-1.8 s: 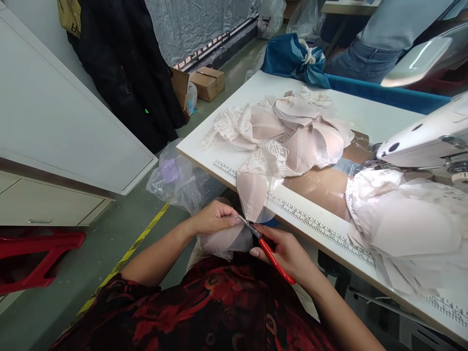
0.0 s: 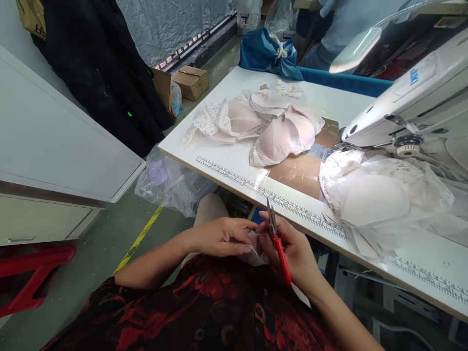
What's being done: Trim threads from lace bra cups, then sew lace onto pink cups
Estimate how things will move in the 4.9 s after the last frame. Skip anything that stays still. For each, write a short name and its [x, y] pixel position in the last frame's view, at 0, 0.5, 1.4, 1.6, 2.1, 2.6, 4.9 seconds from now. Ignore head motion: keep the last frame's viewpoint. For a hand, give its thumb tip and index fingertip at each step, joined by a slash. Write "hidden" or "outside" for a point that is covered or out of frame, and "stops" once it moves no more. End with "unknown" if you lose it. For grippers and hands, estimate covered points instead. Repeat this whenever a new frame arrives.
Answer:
red-handled scissors: [277, 241] [292, 261] [275, 257] [275, 258] [282, 258] [291, 265] hidden
pair of pink lace bra cups: [252, 250] [240, 245] [243, 246] [243, 246] [245, 252] [466, 165] [372, 196]
left hand: [253, 252]/[257, 259] [249, 233]/[255, 238] [249, 239]/[257, 243] [250, 240]/[257, 244] [256, 271]/[251, 268] outside outside
right hand: [260, 236]/[256, 217] [275, 259]/[269, 237] [262, 260]/[259, 250] [262, 260]/[264, 258] [270, 259]/[265, 256] [280, 269]/[276, 263] unknown

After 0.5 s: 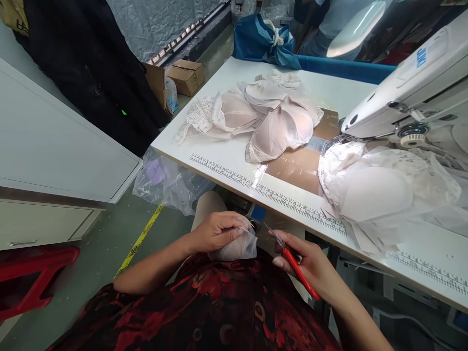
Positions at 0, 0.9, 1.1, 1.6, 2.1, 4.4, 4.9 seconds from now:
red-handled scissors: [290, 258] [273, 255] [273, 256] [281, 255] [290, 262] hidden [276, 254]
pair of pink lace bra cups: [238, 244] [240, 245] [240, 245] [243, 251] outside [374, 188] [374, 188]
pair of pink lace bra cups: hidden hidden hidden hidden hidden [274, 59] [268, 45]
left hand: [245, 232]/[251, 236] [246, 239]/[254, 242] [247, 239]/[254, 243] [252, 272]/[248, 267] unknown
right hand: [273, 257]/[266, 235] [260, 259]/[257, 248] [259, 258]/[262, 256] [268, 257]/[263, 253] [279, 267]/[275, 260] unknown

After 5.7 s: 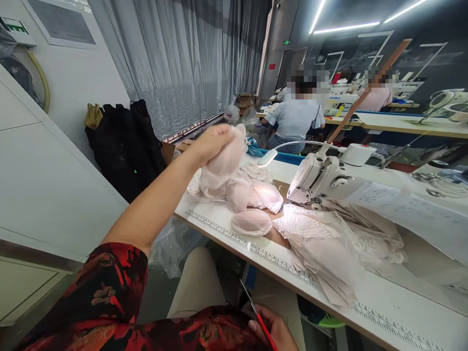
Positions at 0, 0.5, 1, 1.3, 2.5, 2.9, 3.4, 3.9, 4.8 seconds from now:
red-handled scissors: [258, 316] [251, 296] [223, 277] [219, 274] [250, 291] [255, 308] [251, 311] [245, 310] [266, 316]
pair of pink lace bra cups: [223, 161] [215, 246] [210, 252] [210, 254] [223, 225] [199, 290] [202, 303] [203, 309] [216, 309]
left hand: [235, 136]/[237, 142] [212, 252]/[214, 259] [201, 253]/[202, 263] [200, 253]/[199, 263] [204, 200]/[212, 199] [217, 264]/[225, 272] [217, 276]/[225, 281] [219, 283]/[227, 289] [229, 318]/[245, 324]
right hand: [248, 336]/[242, 314] [239, 300]/[232, 282] [212, 282]/[209, 264] [209, 281]/[208, 265] [238, 290]/[235, 279] [240, 306]/[238, 292] [239, 316]/[233, 300] [230, 312]/[229, 296] [252, 316]/[250, 312]

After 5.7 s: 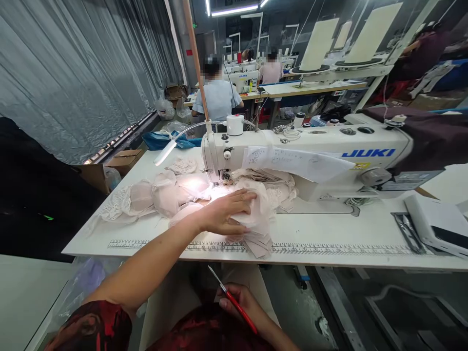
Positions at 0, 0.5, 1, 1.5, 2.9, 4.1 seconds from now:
red-handled scissors: [231, 297] [228, 299] [226, 303] [223, 305] [183, 297] [162, 301]
pair of pink lace bra cups: [252, 207] [250, 210] [243, 206] stops
pair of pink lace bra cups: [186, 213] [186, 213] [186, 213] [186, 213] [141, 286] [133, 284]
left hand: [247, 229]/[250, 218] [256, 219]/[259, 202] [243, 231]/[240, 198] [167, 216]/[169, 209] [131, 285]/[143, 287] [125, 294]/[125, 312]
right hand: [219, 310]/[218, 304] [216, 312]/[216, 305] [212, 320]/[214, 308] [209, 318]/[209, 310] [168, 311]/[170, 293] [146, 314]/[158, 306]

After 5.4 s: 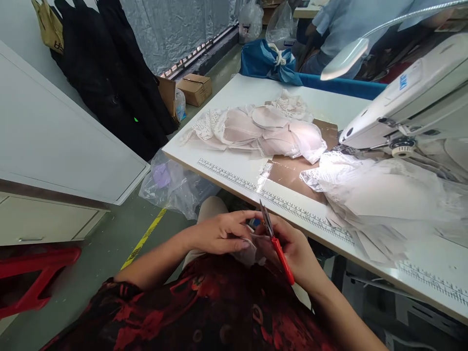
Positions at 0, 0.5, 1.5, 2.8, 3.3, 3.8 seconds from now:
red-handled scissors: [276, 244] [282, 239] [276, 261] hidden [305, 274] [298, 269]
pair of pink lace bra cups: [249, 249] [254, 249] [245, 249] [394, 277] [406, 186] [381, 190]
left hand: [250, 246]/[258, 251] [257, 250]/[256, 258] [251, 247]/[260, 248] [441, 314]/[461, 312] [442, 236]/[458, 222] [438, 235]/[451, 191]
right hand: [259, 238]/[252, 216] [262, 236]/[262, 218] [261, 268]/[259, 250] unknown

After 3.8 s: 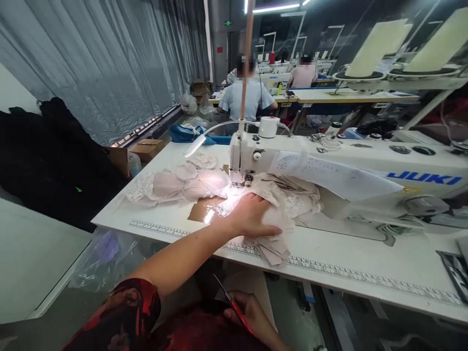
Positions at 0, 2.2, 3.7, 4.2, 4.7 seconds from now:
red-handled scissors: [235, 305] [222, 306] [185, 284] [195, 272] [217, 278]
pair of pink lace bra cups: hidden [160, 219] [164, 262] [168, 258] [181, 256]
left hand: [282, 233]/[279, 202] [173, 191]/[175, 196] [159, 266]/[158, 281] [160, 261]/[170, 264] [161, 276]/[176, 275]
right hand: [225, 324]/[229, 314] [210, 323]/[203, 306] [173, 291]/[175, 279] [181, 278]/[186, 262] [200, 274]/[202, 258]

